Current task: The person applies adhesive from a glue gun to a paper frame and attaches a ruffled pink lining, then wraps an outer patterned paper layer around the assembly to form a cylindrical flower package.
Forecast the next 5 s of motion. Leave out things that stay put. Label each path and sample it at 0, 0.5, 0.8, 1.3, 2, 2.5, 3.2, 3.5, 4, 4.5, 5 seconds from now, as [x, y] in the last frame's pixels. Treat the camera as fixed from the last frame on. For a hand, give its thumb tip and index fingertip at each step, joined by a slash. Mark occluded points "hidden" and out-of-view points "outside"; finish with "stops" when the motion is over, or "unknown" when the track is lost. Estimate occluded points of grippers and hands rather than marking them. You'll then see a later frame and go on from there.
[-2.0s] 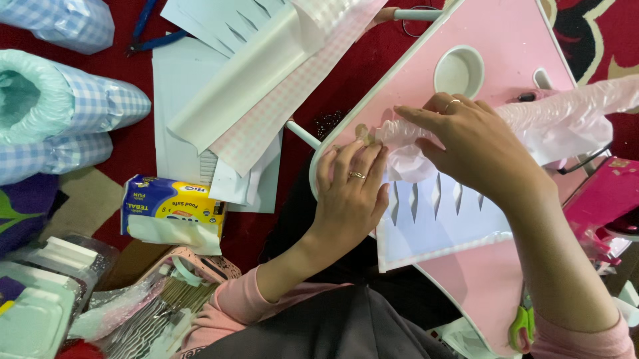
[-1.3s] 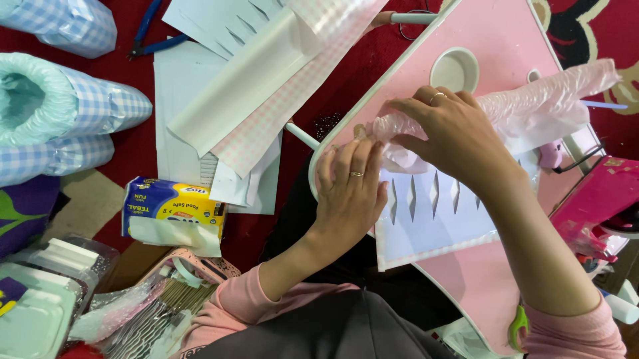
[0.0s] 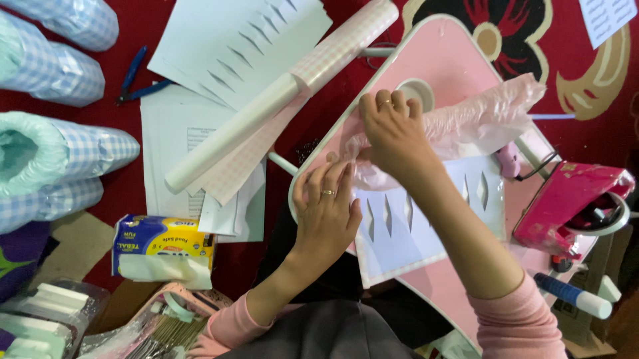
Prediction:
ruffled pink lining: [454, 125] [455, 123] [461, 128] [463, 145] [463, 145] [495, 117] [252, 117] [246, 104] [208, 114] [185, 137] [168, 141]
pink glue gun: [509, 160] [509, 160] [509, 160] [509, 160] [520, 153] [544, 200] [433, 166] [407, 153] [392, 149] [383, 148] [373, 147]
white slitted paper sheet with pink border: [429, 214] [429, 214] [429, 214] [438, 201] [410, 218] [397, 212] stops
left hand: [356, 205]/[351, 172] [371, 212]/[374, 181] [371, 217]/[372, 188] [429, 266]/[427, 222] [438, 211]/[443, 207] [463, 148]/[466, 148] [313, 169]/[307, 159] [282, 152]/[277, 140] [240, 160]/[229, 139] [192, 178]/[179, 157] [176, 179]/[166, 159]
right hand: [368, 164]/[368, 122] [366, 164]/[375, 110] [370, 173]/[387, 124] [515, 192]/[531, 184] [505, 176]/[509, 172] [525, 221]/[535, 205] [433, 196]/[431, 183] [411, 186]/[408, 175] [405, 184]/[407, 181] [394, 183]/[400, 182] [388, 183]/[396, 184]

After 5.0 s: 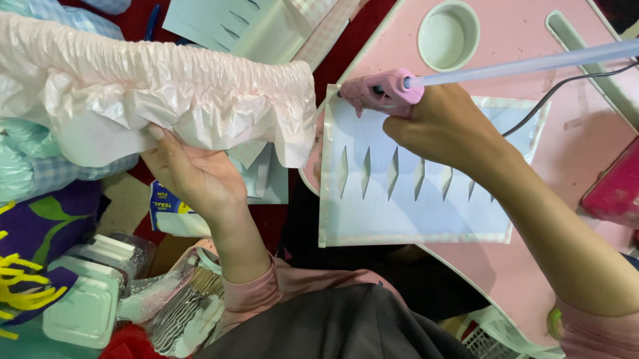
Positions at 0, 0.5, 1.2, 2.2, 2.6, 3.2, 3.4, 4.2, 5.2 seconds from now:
ruffled pink lining: [135, 90] [142, 88] [107, 87] [594, 100] [538, 102] [526, 94] [523, 91] [531, 90] [534, 94]
pink glue gun: [384, 92] [402, 94] [442, 56] [497, 38] stops
left hand: [149, 133]/[139, 111] [152, 138]/[146, 115] [145, 142]/[119, 107] [550, 213]/[573, 174] [363, 128]/[346, 103] [356, 112]/[352, 95] [367, 121]/[355, 95] [377, 125]/[360, 87] [377, 119]/[366, 81]
right hand: [404, 136]/[413, 137] [419, 133]/[426, 137] [457, 104]/[461, 70] [487, 119]/[506, 110] [430, 100]/[452, 82] [404, 100]/[423, 83] [402, 91]/[421, 76] [400, 91]/[405, 91] [398, 95]/[407, 91]

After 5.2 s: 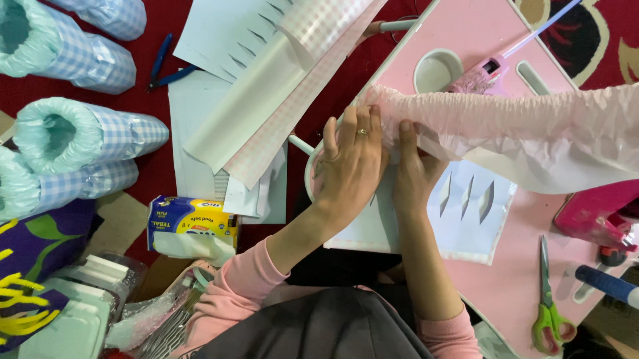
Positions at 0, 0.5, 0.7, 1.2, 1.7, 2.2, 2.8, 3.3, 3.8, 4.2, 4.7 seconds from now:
ruffled pink lining: [519, 128] [534, 132] [533, 129] [524, 109] [250, 127] [231, 122] [214, 117] [203, 127] [206, 152] [198, 127] [210, 115]
pink glue gun: [481, 78] [481, 78] [481, 78] [481, 78] [481, 78] [483, 84] [469, 119] [418, 125] [411, 130] [426, 132] [461, 137]
left hand: [383, 144]/[375, 112] [385, 152]/[377, 117] [382, 150]/[374, 118] [397, 170]/[375, 116] [379, 144]/[361, 122] [357, 147]/[353, 125] [348, 145]/[342, 123] [342, 148]/[328, 122] [336, 153]/[333, 140] [345, 144]/[340, 124] [342, 146]/[336, 127]
right hand: [404, 125]/[410, 121] [402, 135]/[408, 135] [402, 139]/[404, 140] [379, 164]/[394, 143] [442, 147]/[455, 120] [495, 117]/[500, 94] [466, 164]/[463, 138] [424, 164]/[408, 152] [420, 166]/[395, 149] [434, 170]/[394, 143] [459, 177]/[480, 177]

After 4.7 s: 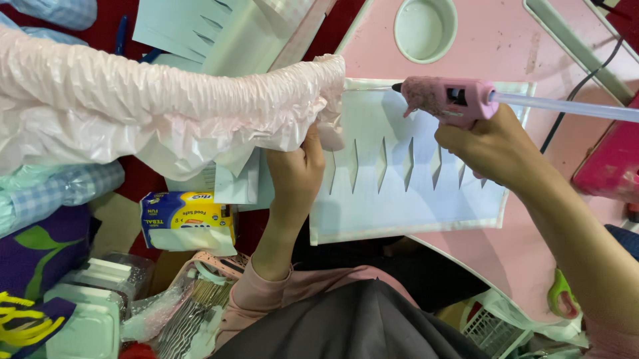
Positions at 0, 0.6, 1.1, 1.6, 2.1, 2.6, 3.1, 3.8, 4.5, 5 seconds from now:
ruffled pink lining: [150, 108] [154, 108] [154, 105] [161, 106] [160, 97] [169, 100] [221, 111] [417, 114] [478, 88] [478, 90]
pink glue gun: [449, 99] [443, 98] [451, 99] [489, 101] [503, 85] [520, 24] [553, 38] stops
left hand: [313, 125]/[304, 103] [313, 126]/[306, 106] [313, 126]/[305, 102] [311, 126]/[302, 104] [311, 126]/[304, 108] [334, 132]/[324, 139] [366, 134]/[347, 142] [369, 126]/[371, 107] [392, 126]/[377, 98] [386, 123]/[393, 104]
right hand: [450, 146]/[474, 144] [449, 142]/[410, 120] [455, 144]/[414, 112] [487, 148]/[455, 125] [496, 130]/[486, 105] [508, 62]/[520, 58] [422, 127]/[425, 107] [366, 147]/[385, 122] [387, 113]/[401, 100] [388, 108]/[401, 102]

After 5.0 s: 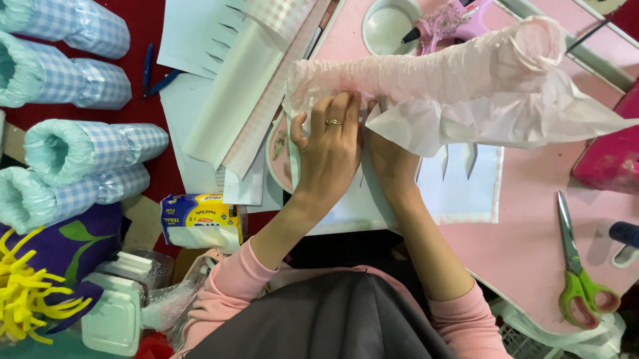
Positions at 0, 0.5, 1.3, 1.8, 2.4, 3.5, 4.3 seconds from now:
ruffled pink lining: [444, 85] [447, 86] [460, 89] [390, 89] [309, 113] [315, 119] [315, 119]
pink glue gun: [451, 21] [451, 21] [451, 21] [451, 21] [481, 20] [431, 73] [449, 79]
left hand: [353, 120]/[357, 102] [350, 116]/[360, 99] [375, 139]/[372, 111] [340, 147]/[359, 119] [343, 138]/[365, 120] [312, 156]/[324, 151] [312, 149]/[320, 150]
right hand: [368, 109]/[380, 103] [366, 120]/[378, 109] [388, 138]/[402, 112] [469, 116]/[458, 78] [491, 62]/[509, 46] [438, 119]/[408, 91] [453, 127]/[437, 118]

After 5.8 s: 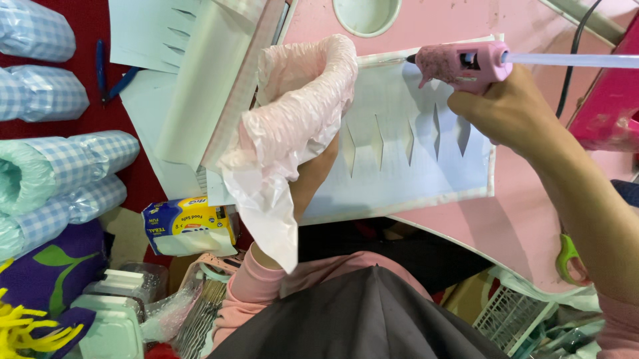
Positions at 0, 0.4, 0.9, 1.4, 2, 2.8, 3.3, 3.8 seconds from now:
ruffled pink lining: [300, 115] [306, 116] [313, 120] [311, 111] [396, 103] [428, 71] [399, 63] [382, 59]
pink glue gun: [464, 64] [486, 64] [502, 61] outside outside stops
left hand: [300, 130]/[294, 144] [290, 115]/[280, 134] [307, 119]/[279, 113] [300, 124]/[284, 123] [340, 139]/[349, 94] [369, 116]/[365, 83] [373, 118]/[380, 86] [378, 118]/[384, 84]
right hand: [470, 113]/[428, 98] [488, 114]/[449, 89] [493, 109]/[472, 83] [510, 42]/[514, 28] [420, 114]/[426, 83] [398, 92]/[414, 88] [388, 85]/[423, 82] [390, 70]/[419, 79]

